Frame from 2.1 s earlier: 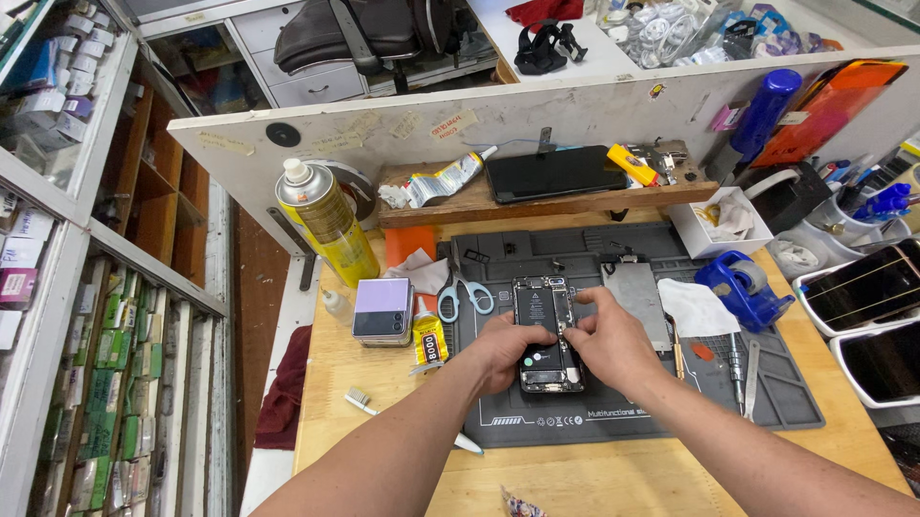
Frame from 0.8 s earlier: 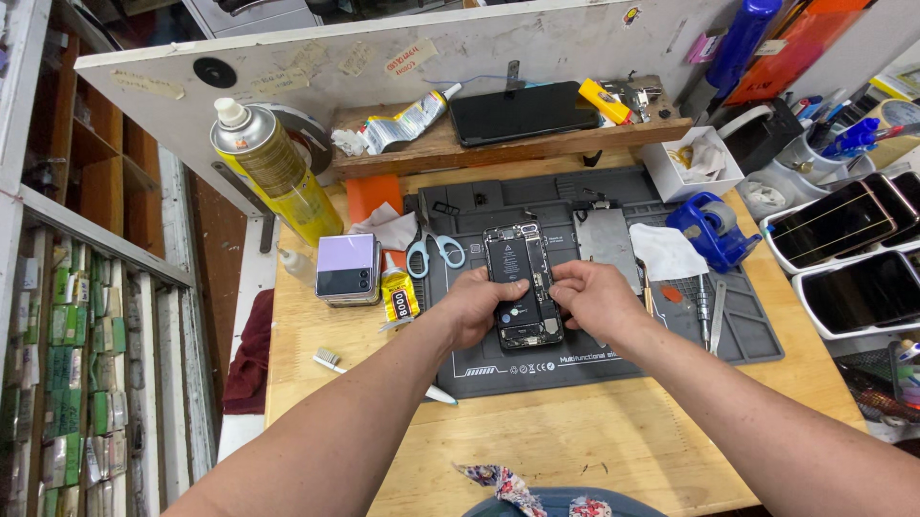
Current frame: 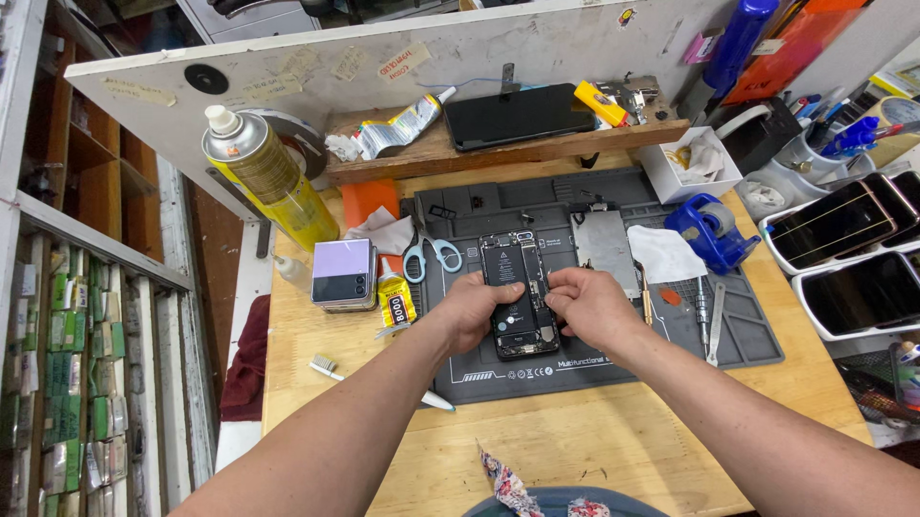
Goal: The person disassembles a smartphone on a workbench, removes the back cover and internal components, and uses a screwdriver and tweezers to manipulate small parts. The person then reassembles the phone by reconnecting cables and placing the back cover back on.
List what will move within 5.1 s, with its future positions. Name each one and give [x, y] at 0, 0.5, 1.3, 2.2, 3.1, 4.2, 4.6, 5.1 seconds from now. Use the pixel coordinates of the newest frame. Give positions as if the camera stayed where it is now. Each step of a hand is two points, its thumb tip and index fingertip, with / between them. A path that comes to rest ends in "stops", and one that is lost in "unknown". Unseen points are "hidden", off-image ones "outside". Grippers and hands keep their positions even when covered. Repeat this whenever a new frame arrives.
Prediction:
opened phone body with battery: [519, 294] [519, 291] [517, 296] [519, 296] [518, 292] [491, 299] [491, 300] [496, 290]
left hand: [522, 285]/[525, 281] [516, 273]/[521, 276] [522, 282]/[522, 279] [520, 281]/[521, 281] [516, 287]/[520, 280] [475, 305]/[453, 280] [456, 281]/[443, 263] [452, 277]/[449, 260]
right hand: [548, 297]/[542, 289] [547, 294]/[540, 287] [546, 297]/[540, 287] [546, 299]/[541, 290] [546, 294]/[547, 297] [567, 328]/[577, 308] [579, 323]/[586, 298] [583, 326]/[594, 310]

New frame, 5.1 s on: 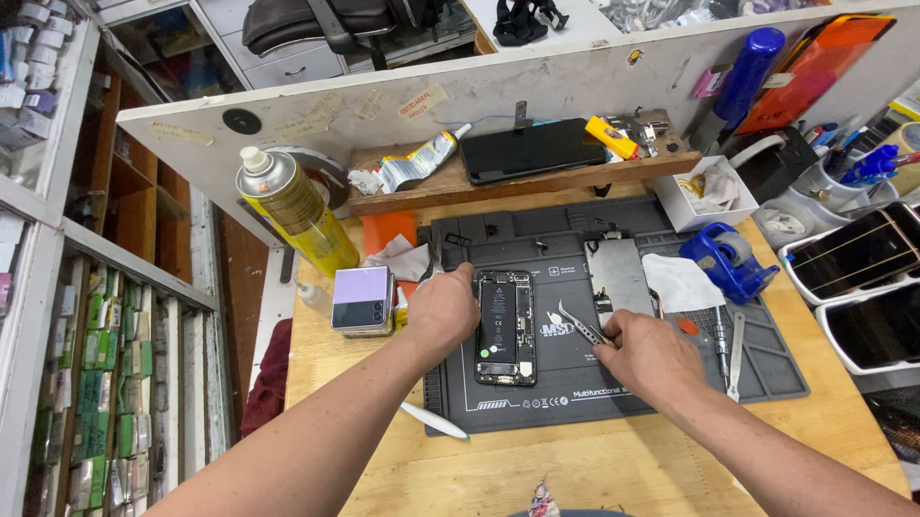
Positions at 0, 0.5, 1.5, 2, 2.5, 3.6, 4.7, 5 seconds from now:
phone screen with silver backplate: [618, 277] [618, 277] [618, 277] [618, 284] [617, 283] [576, 323] [607, 326] [618, 336]
curved metal tweezers: [579, 326] [589, 324] hidden hidden [726, 319] stops
gold precision screwdriver: [660, 309] [660, 309] [660, 309] [703, 320] stops
small yellow card: hidden hidden hidden hidden hidden [611, 273] [633, 266] [633, 266]
left hand: [467, 302]/[464, 284] [470, 309]/[460, 289] [564, 276]/[567, 279] [586, 278]/[562, 278] [585, 269]/[563, 267] [555, 292]/[550, 304] [585, 287]/[591, 290] [584, 281]/[583, 289]
right hand: [599, 353]/[611, 337] [605, 349]/[611, 335] [660, 329]/[680, 322] [669, 342]/[677, 328] [629, 383]/[634, 375] [599, 292]/[604, 264] [628, 326]/[617, 326] [634, 332]/[621, 331]

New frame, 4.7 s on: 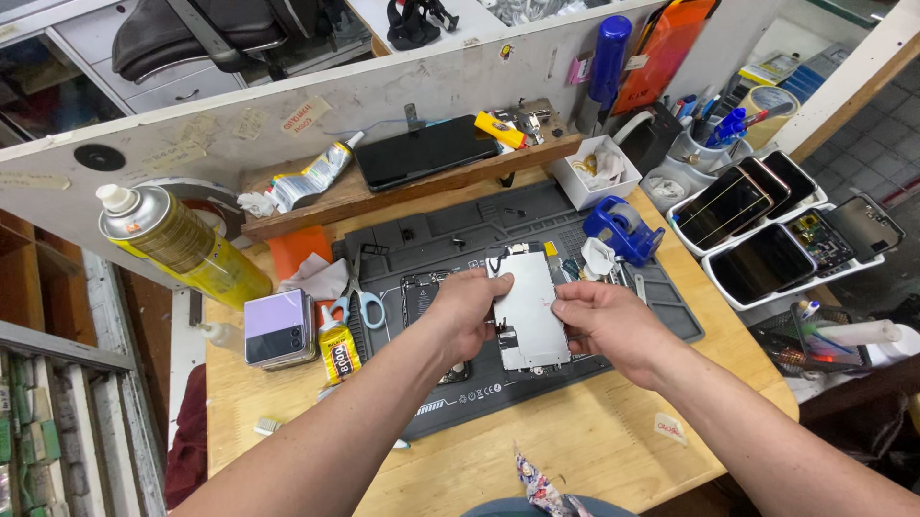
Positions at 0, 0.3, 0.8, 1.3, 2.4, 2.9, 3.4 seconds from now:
phone screen with silver backplate: [528, 309] [535, 318] [541, 327] [547, 324] [546, 324] [533, 327] [527, 324]
left hand: [511, 275]/[517, 277] [509, 270]/[510, 278] [511, 270]/[513, 267] [518, 260]/[525, 258] [531, 305]/[530, 298] [513, 310]/[512, 306] [511, 305]/[509, 301]
right hand: [555, 305]/[546, 307] [561, 310]/[551, 311] [567, 317]/[557, 319] [572, 315]/[563, 315] [575, 316]/[562, 313] [555, 326]/[545, 326] [554, 319]/[548, 322]

